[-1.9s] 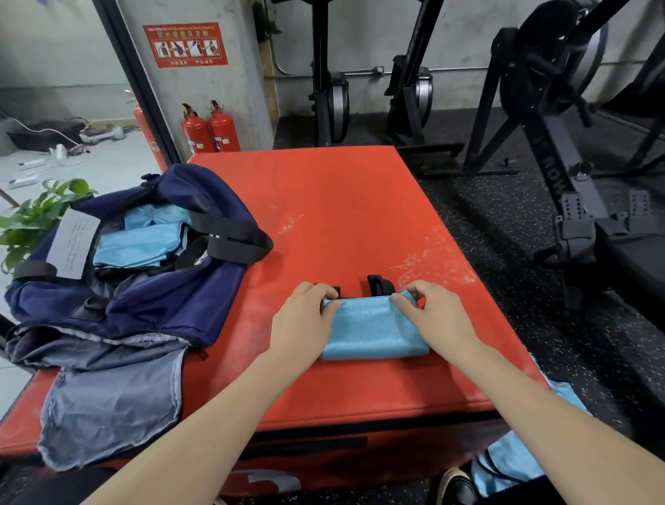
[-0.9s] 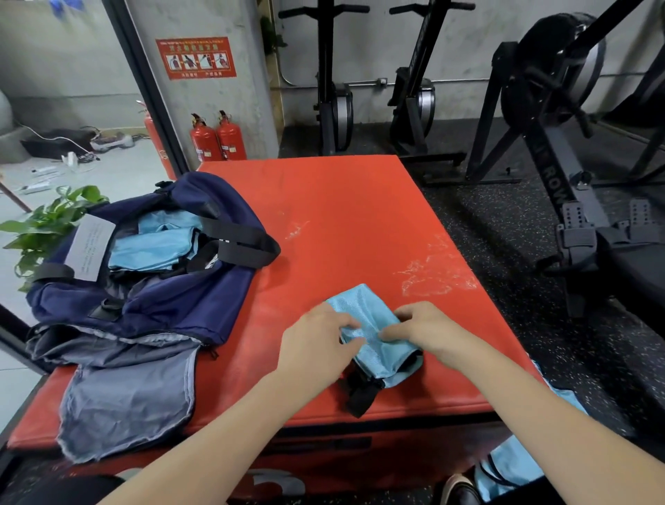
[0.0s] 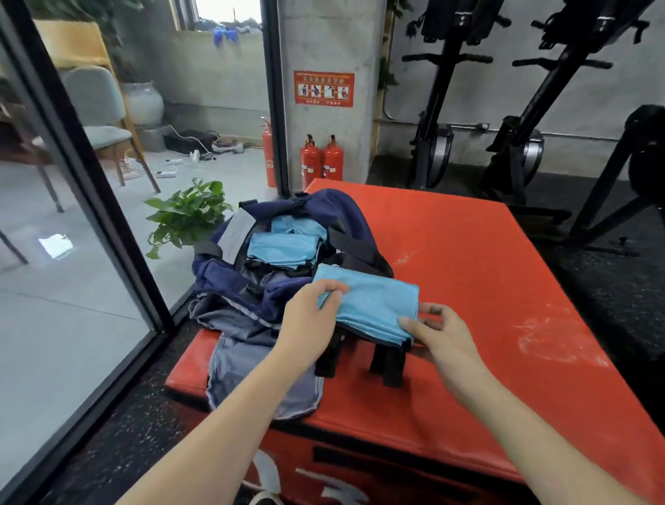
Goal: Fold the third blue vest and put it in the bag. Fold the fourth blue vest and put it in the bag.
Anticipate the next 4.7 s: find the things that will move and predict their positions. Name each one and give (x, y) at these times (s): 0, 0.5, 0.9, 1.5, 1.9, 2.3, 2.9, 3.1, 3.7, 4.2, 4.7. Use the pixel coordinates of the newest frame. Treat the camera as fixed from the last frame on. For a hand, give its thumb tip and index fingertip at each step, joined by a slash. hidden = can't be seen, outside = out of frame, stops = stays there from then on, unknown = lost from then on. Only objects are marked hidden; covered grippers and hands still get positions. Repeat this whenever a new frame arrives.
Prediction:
folded light blue vest: (365, 304) (292, 241) (288, 234) (297, 233) stops
left hand: (337, 293)/(349, 290) (265, 241)/(263, 230) (265, 243)/(262, 228) (291, 245)/(298, 232) (466, 311)/(474, 286) outside outside outside outside outside outside
right hand: (400, 321)/(412, 310) (322, 248)/(317, 242) (304, 242)/(307, 234) (345, 263)/(340, 255) (508, 344)/(507, 339) outside outside outside outside outside unknown

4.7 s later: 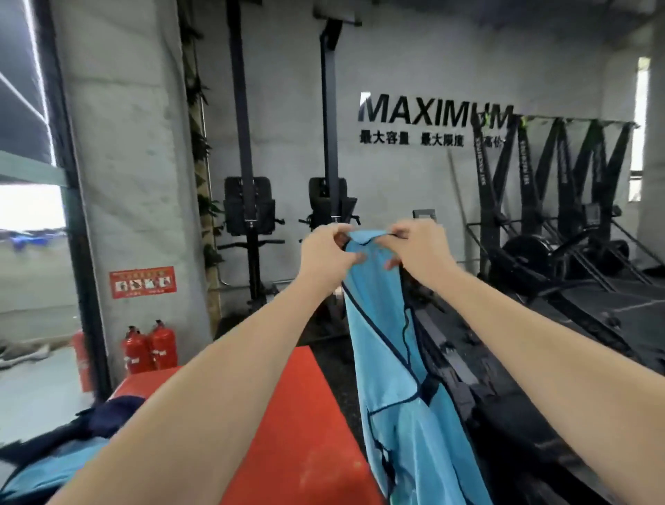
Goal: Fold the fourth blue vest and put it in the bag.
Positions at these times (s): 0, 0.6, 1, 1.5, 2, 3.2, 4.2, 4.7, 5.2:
light blue vest with black trim: (403, 390) (242, 310) (222, 419) (241, 478) (238, 481) (247, 494) outside outside outside
left hand: (365, 258)/(355, 232) (157, 198)/(164, 197) (158, 324)/(170, 321) outside outside outside (210, 494)/(218, 489) (168, 496)/(183, 490) outside
right hand: (380, 241)/(383, 248) (269, 156)/(271, 169) (257, 302)/(265, 306) outside/(256, 493) (238, 503)/outside outside (235, 495)/(238, 490) (297, 465)/(283, 458) outside

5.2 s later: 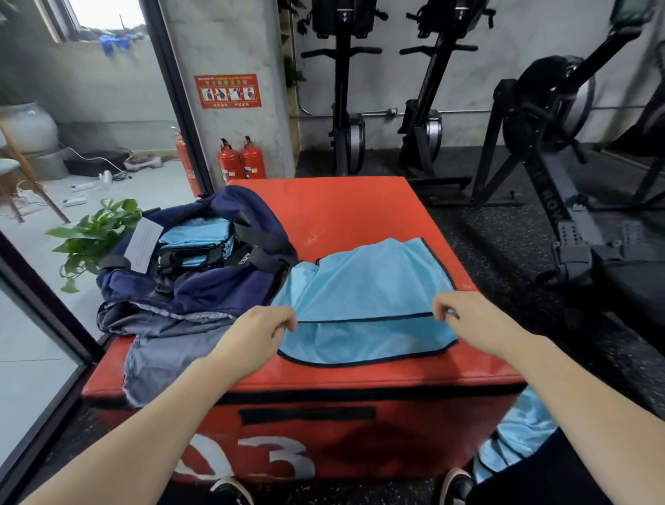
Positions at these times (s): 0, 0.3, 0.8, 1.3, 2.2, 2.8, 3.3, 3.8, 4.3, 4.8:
light blue vest with black trim: (368, 304) (369, 307) (364, 303) (369, 294) (410, 106) (364, 181) (358, 164) (369, 56) (387, 298) (412, 348)
left hand: (276, 327)/(291, 331) (286, 356)/(297, 355) (312, 358)/(300, 353) (274, 342)/(282, 338) outside outside outside outside (263, 314)/(274, 318) (287, 306)/(291, 309)
right hand: (449, 318)/(440, 323) (448, 357)/(431, 348) (447, 345)/(442, 342) (457, 336)/(462, 333) outside outside outside (517, 4)/outside (529, 317)/(515, 315) (555, 297)/(541, 290)

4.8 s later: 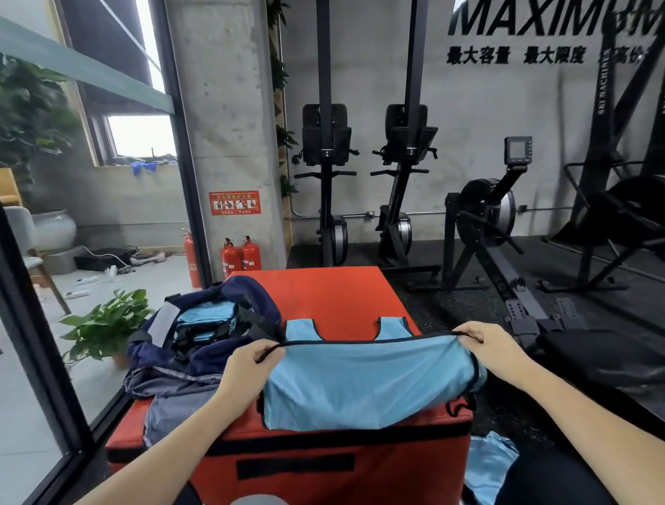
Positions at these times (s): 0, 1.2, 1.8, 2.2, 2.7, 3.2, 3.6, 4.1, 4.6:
light blue vest with black trim: (366, 377) (361, 382) (363, 364) (361, 365) (355, 356) (355, 356) (355, 356) (355, 356) (358, 346)
left hand: (283, 352)/(285, 354) (305, 349)/(306, 335) (300, 320)/(300, 316) (297, 319)/(294, 320) (344, 335)/(346, 326) (312, 359)/(295, 351) (317, 380)/(310, 375) (331, 402)/(311, 376) (321, 373)/(305, 362)
right hand: (460, 342)/(450, 337) (403, 341)/(403, 332) (405, 321)/(404, 318) (409, 320)/(408, 323) (367, 349)/(365, 342) (400, 354)/(412, 349) (399, 376)/(396, 361) (437, 395)/(426, 386) (429, 379)/(431, 384)

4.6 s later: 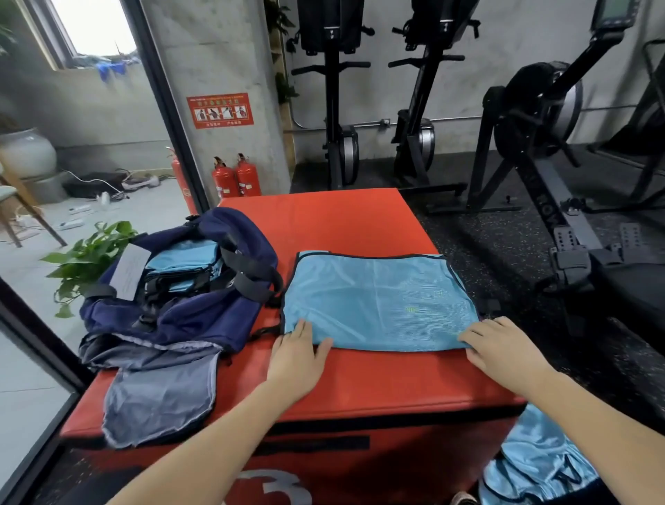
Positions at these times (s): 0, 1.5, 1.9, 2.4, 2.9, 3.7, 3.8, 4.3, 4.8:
light blue vest with black trim: (376, 302) (358, 319) (358, 319) (358, 320) (359, 320) (362, 320) (362, 322) (373, 368) (366, 347)
left hand: (327, 338)/(307, 320) (276, 394)/(283, 389) (304, 409)/(294, 392) (329, 434)/(308, 402) (304, 442)/(288, 415) (317, 411)/(313, 382) (313, 408)/(312, 385) (299, 352)/(293, 355) (297, 294)/(298, 294)
right hand: (472, 347)/(471, 350) (332, 360)/(330, 359) (308, 369)/(300, 360) (310, 369)/(301, 357) (317, 365)/(310, 353) (446, 382)/(439, 373) (444, 378)/(442, 376) (448, 335)/(454, 349) (416, 288)/(419, 299)

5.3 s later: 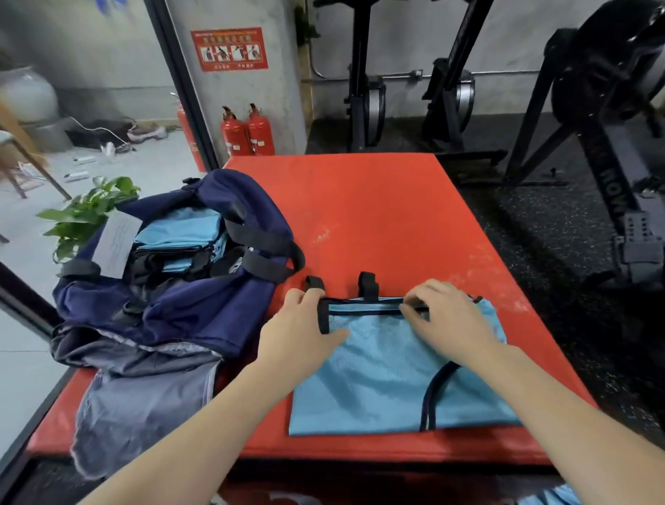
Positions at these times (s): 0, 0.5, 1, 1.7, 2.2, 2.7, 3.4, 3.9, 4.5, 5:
light blue vest with black trim: (393, 367) (390, 367) (394, 366) (397, 365) (398, 359) (383, 350) (382, 351) (375, 348) (397, 384) (394, 351)
left hand: (345, 324)/(324, 290) (335, 291)/(327, 262) (346, 274)/(341, 273) (312, 294)/(323, 291) (350, 297)/(337, 295) (432, 286)/(422, 277) (365, 440)/(356, 416) (368, 451)/(346, 405) (337, 404)/(341, 405) (331, 309)/(323, 333)
right hand: (404, 306)/(407, 306) (390, 323)/(397, 328) (405, 319)/(399, 305) (424, 310)/(415, 304) (441, 311)/(441, 312) (438, 379)/(454, 381) (451, 455)/(430, 422) (432, 412)/(438, 400) (455, 392)/(483, 389) (420, 304)/(416, 300)

